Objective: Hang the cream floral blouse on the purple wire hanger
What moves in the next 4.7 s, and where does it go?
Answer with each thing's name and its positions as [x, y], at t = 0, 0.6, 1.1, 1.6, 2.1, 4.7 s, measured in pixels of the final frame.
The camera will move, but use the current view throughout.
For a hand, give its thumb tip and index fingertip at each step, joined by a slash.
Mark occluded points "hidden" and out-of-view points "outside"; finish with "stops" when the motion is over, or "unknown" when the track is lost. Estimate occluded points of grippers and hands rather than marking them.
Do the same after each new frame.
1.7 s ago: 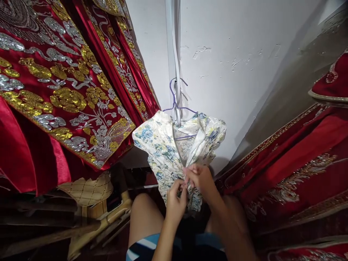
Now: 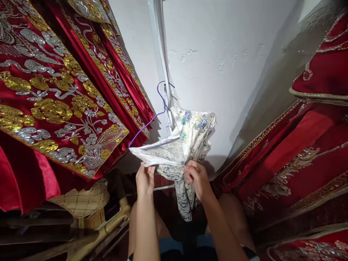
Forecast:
cream floral blouse: [182, 151] [196, 203] [182, 181] [169, 166] [173, 166] [178, 163]
purple wire hanger: [165, 122] [165, 122] [165, 122] [165, 122] [170, 122] [183, 105]
left hand: [145, 160]/[146, 160] [195, 175]/[198, 181] [167, 194]/[167, 199] [132, 151]/[134, 153] [141, 132]/[142, 128] [125, 159]/[146, 151]
right hand: [183, 165]/[189, 174] [195, 184]/[189, 190] [186, 139]/[182, 132] [189, 135]/[194, 140] [194, 131]/[202, 115] [236, 120]/[233, 127]

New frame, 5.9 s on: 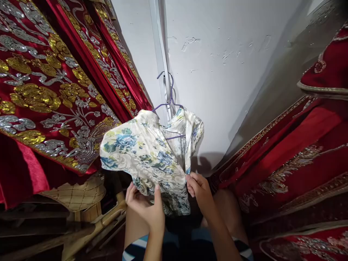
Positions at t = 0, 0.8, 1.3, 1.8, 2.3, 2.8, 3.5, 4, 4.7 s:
cream floral blouse: [158, 159] [167, 153] [168, 156] [166, 149] [198, 173] [194, 215] [169, 173] [177, 164] [175, 167]
purple wire hanger: [171, 112] [171, 112] [171, 112] [171, 112] [171, 112] [171, 112] [171, 112] [171, 112] [184, 114]
left hand: [160, 185]/[139, 182] [171, 191]/[181, 186] [166, 126]/[168, 123] [111, 144]/[109, 143] [170, 165]/[171, 169] [190, 192]/[195, 186] [132, 164]/[131, 170] [144, 139]/[139, 150] [150, 122]/[150, 121]
right hand: [185, 174]/[192, 187] [178, 106]/[175, 116] [169, 124]/[168, 135] [173, 162]/[175, 173] [198, 177]/[200, 189] unknown

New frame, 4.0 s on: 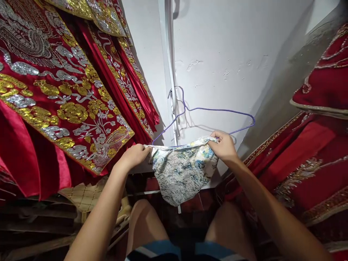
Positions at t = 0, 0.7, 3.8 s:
cream floral blouse: [181, 170] [179, 174] [162, 169]
purple wire hanger: [193, 123] [188, 124] [173, 125]
left hand: [152, 145]/[146, 156] [158, 131]/[157, 130] [169, 194]/[165, 178]
right hand: [209, 142]/[211, 143] [211, 144]/[216, 124] [191, 187]/[187, 194]

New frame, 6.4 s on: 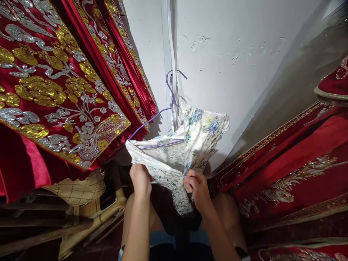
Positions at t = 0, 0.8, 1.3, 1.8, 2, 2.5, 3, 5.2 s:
cream floral blouse: [181, 154] [189, 174] [195, 220] [184, 207] [181, 207] [176, 179] [174, 170] [162, 229]
left hand: [142, 155]/[144, 155] [164, 170]/[168, 173] [206, 203]/[211, 208] [179, 202]/[182, 190] [174, 197]/[172, 171] [149, 186]/[141, 196] [128, 154]/[131, 155] unknown
right hand: [184, 176]/[188, 184] [198, 185]/[204, 193] unknown

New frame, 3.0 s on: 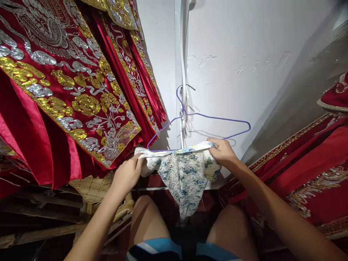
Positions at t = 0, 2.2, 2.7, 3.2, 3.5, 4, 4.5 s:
cream floral blouse: [183, 174] [175, 218] [150, 208] [193, 166] [183, 163] [177, 166] [171, 161]
purple wire hanger: [191, 128] hidden [161, 164] [203, 120] [187, 123] [189, 126] [193, 115]
right hand: [210, 147]/[212, 150] [192, 220]/[173, 191] [220, 158]/[212, 165] [263, 129]/[258, 131] [248, 124]/[244, 129] [220, 162]/[225, 160] [185, 179]/[186, 188]

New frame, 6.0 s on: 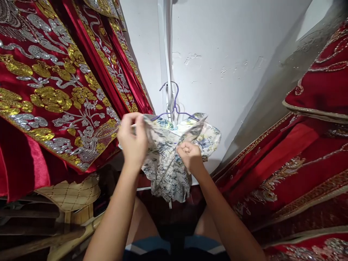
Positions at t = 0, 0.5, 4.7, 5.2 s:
cream floral blouse: [171, 156] [173, 167] [88, 168] hidden
left hand: [140, 118]/[144, 118] [143, 153]/[142, 157] unknown
right hand: [176, 147]/[181, 154] [180, 175]/[183, 182] [194, 229]/[179, 231] [190, 221]/[178, 226]

